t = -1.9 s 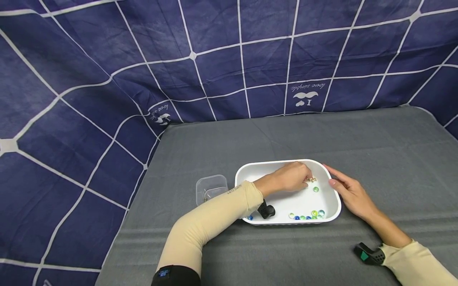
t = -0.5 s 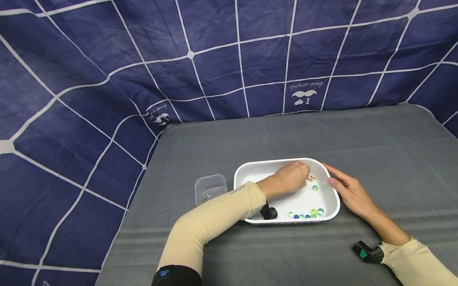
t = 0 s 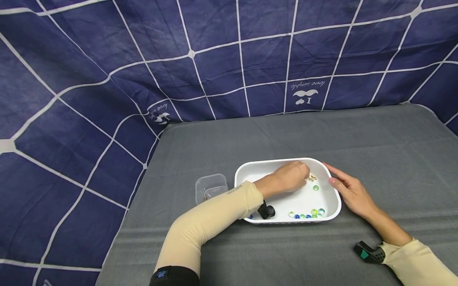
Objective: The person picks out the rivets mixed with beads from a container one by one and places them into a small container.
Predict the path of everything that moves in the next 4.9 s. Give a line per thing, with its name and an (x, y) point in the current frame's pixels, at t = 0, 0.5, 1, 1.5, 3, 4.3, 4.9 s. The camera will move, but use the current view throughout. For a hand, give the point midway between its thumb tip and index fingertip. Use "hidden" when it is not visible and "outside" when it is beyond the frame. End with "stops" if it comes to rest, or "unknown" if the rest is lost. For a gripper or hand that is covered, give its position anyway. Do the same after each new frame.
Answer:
small gold rivet: hidden hidden (313, 183) (313, 182) (302, 179) (254, 179) (237, 180)
left hand: (304, 183) (307, 185) (312, 187) (313, 185) (300, 184) (254, 182) (236, 184)

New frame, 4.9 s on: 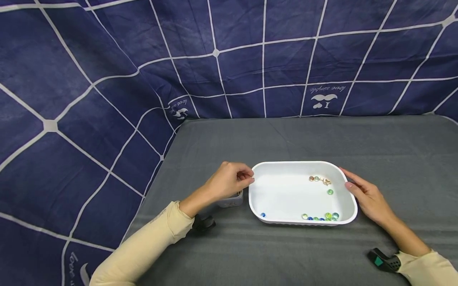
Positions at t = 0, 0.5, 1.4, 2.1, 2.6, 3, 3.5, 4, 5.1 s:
small gold rivet: (253, 176) (240, 178) (235, 180) hidden hidden hidden hidden hidden hidden
left hand: (252, 180) (239, 182) (232, 182) (232, 181) (237, 180) (246, 179) (261, 180) (274, 182) (294, 179)

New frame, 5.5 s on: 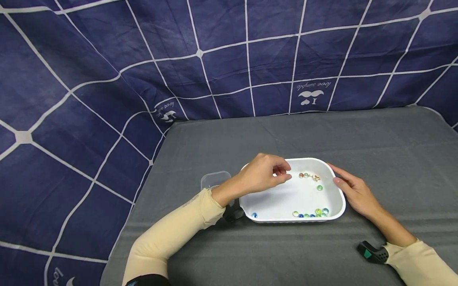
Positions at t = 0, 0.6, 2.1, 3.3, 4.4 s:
left hand: (289, 176) (303, 173) (322, 176) (314, 182) (315, 185)

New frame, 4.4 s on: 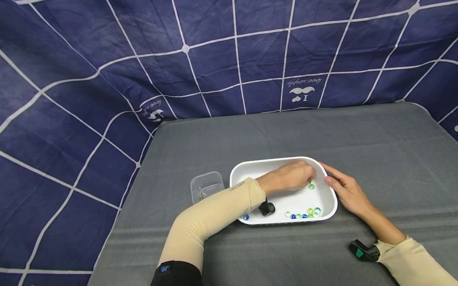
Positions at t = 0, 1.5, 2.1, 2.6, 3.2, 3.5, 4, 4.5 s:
small gold rivet: hidden hidden (309, 183) (304, 185) (296, 182) (292, 179) (287, 178) (280, 179)
left hand: (307, 184) (307, 186) (309, 186) (307, 188) (298, 184) (293, 181) (289, 181) (281, 182)

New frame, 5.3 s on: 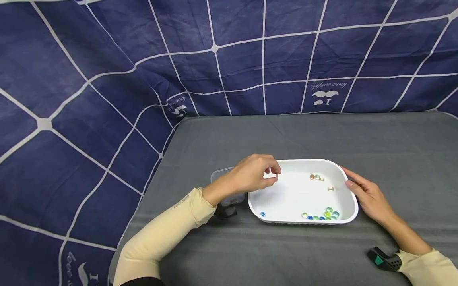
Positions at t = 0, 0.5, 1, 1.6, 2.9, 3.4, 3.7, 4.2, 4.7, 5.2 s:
small gold rivet: (277, 176) (265, 177) (252, 177) (237, 180) hidden hidden hidden hidden hidden hidden
left hand: (276, 178) (264, 180) (251, 180) (236, 181) (277, 180) (286, 180) (291, 181) (301, 181) (312, 183) (325, 181)

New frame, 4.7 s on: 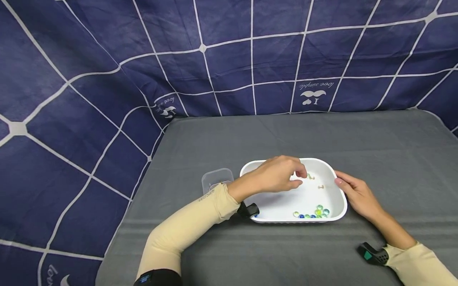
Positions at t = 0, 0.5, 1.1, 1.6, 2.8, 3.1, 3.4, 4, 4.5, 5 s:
left hand: (303, 182) (315, 180) (321, 181) (320, 186) (316, 189) (316, 188) (316, 189) (323, 188) (325, 187) (323, 184)

